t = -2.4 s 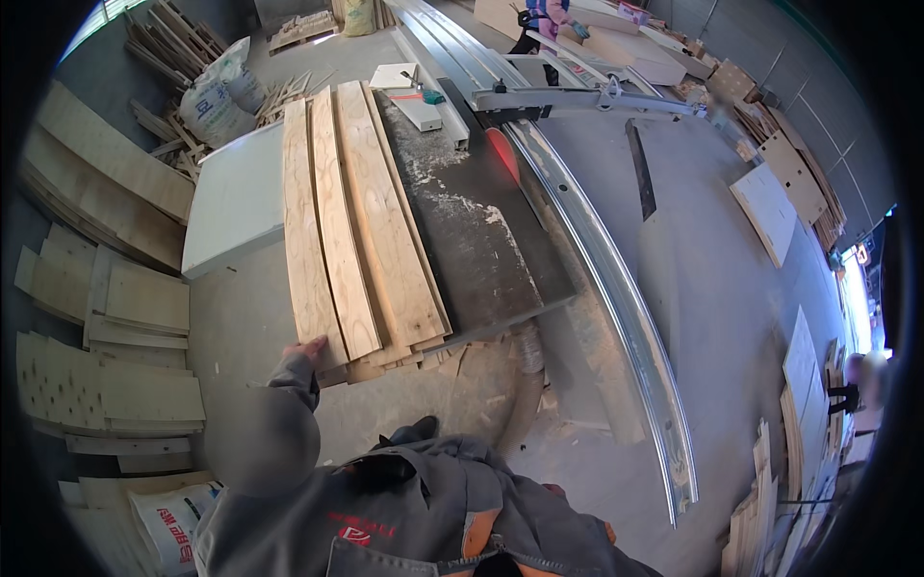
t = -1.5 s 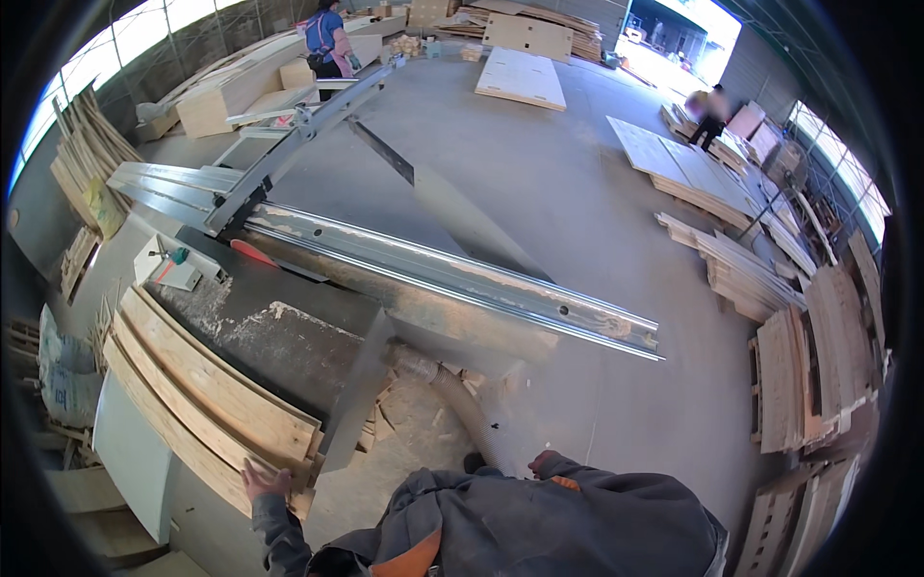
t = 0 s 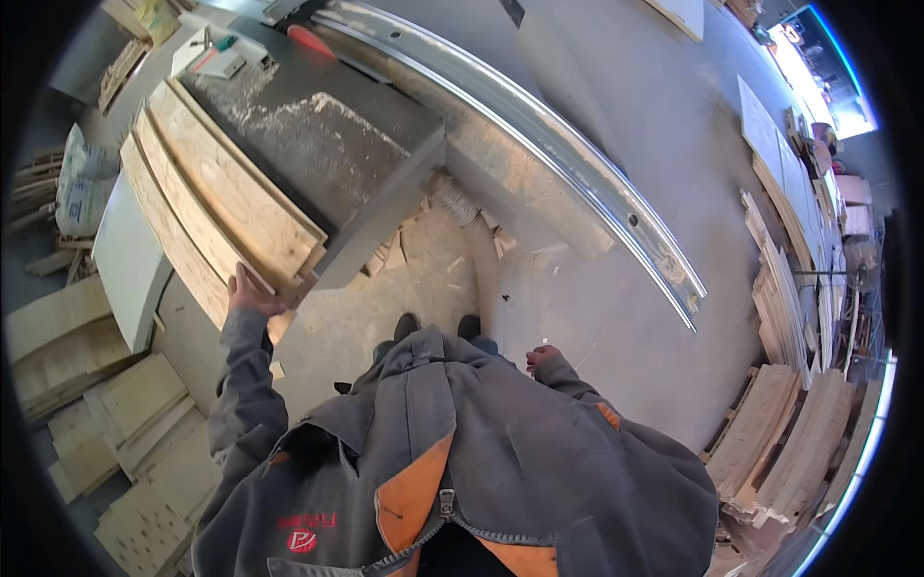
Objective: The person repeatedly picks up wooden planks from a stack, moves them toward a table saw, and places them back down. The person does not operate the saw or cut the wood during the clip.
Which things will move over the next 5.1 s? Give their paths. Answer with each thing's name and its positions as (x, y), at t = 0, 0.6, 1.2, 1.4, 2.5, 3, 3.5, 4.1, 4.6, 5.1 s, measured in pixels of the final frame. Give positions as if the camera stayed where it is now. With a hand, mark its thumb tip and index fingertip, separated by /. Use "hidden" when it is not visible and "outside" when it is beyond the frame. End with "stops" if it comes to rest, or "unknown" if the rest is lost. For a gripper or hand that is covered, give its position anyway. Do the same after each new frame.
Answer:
right hand: (526, 356)/(526, 361) (534, 356)/(534, 362) (530, 358)/(530, 364) (527, 357)/(527, 362) (511, 344)/(514, 350) (509, 349)/(515, 350) (514, 343)/(519, 350) (509, 344)/(515, 349) stops

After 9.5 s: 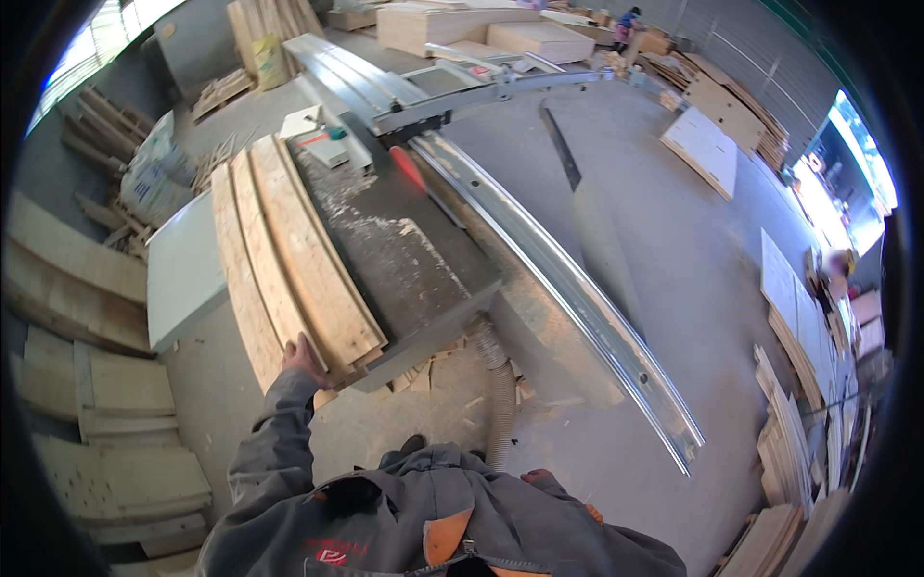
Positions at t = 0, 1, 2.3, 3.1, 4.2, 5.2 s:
right hand: (521, 480)/(524, 479) (520, 480)/(523, 484) (502, 483)/(507, 483) (497, 516)/(500, 517) (482, 522)/(488, 523) (483, 522)/(483, 526)

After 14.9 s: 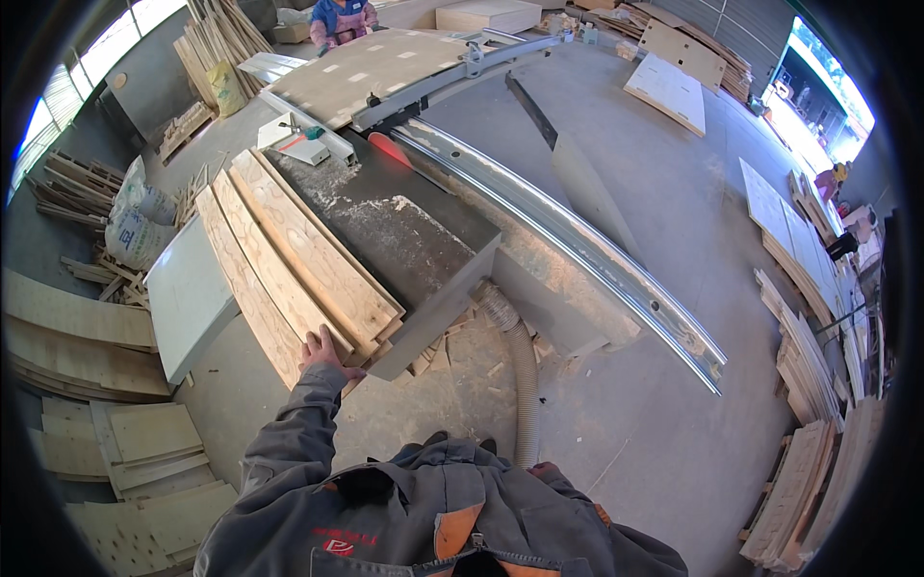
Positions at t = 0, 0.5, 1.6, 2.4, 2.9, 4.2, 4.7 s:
long narrow plywood strip: hidden hidden (389, 170) (389, 170) (389, 170) (507, 247) (534, 263)
right hand: (527, 471)/(533, 470) (527, 471)/(533, 469) (527, 471)/(533, 470) (535, 469)/(539, 470) (533, 456)/(539, 456) (608, 344)/(600, 347) (655, 381)/(650, 382)

